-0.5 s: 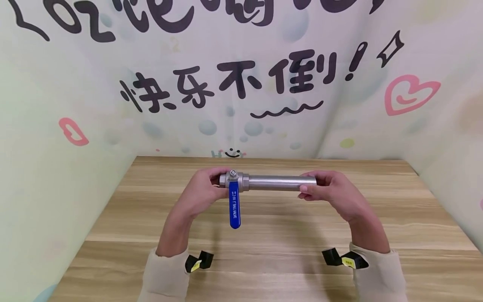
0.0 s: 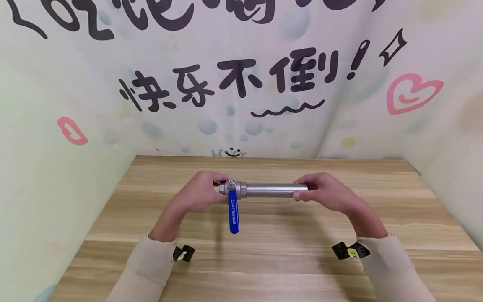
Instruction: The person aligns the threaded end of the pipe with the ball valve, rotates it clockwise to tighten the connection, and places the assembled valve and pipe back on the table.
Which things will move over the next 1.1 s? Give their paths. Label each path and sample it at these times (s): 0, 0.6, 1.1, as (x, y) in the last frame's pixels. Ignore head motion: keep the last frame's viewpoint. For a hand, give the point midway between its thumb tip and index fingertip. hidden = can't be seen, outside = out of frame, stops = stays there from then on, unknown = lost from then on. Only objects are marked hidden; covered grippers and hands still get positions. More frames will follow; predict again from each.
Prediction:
right hand: (291, 194) (283, 196) (282, 199)

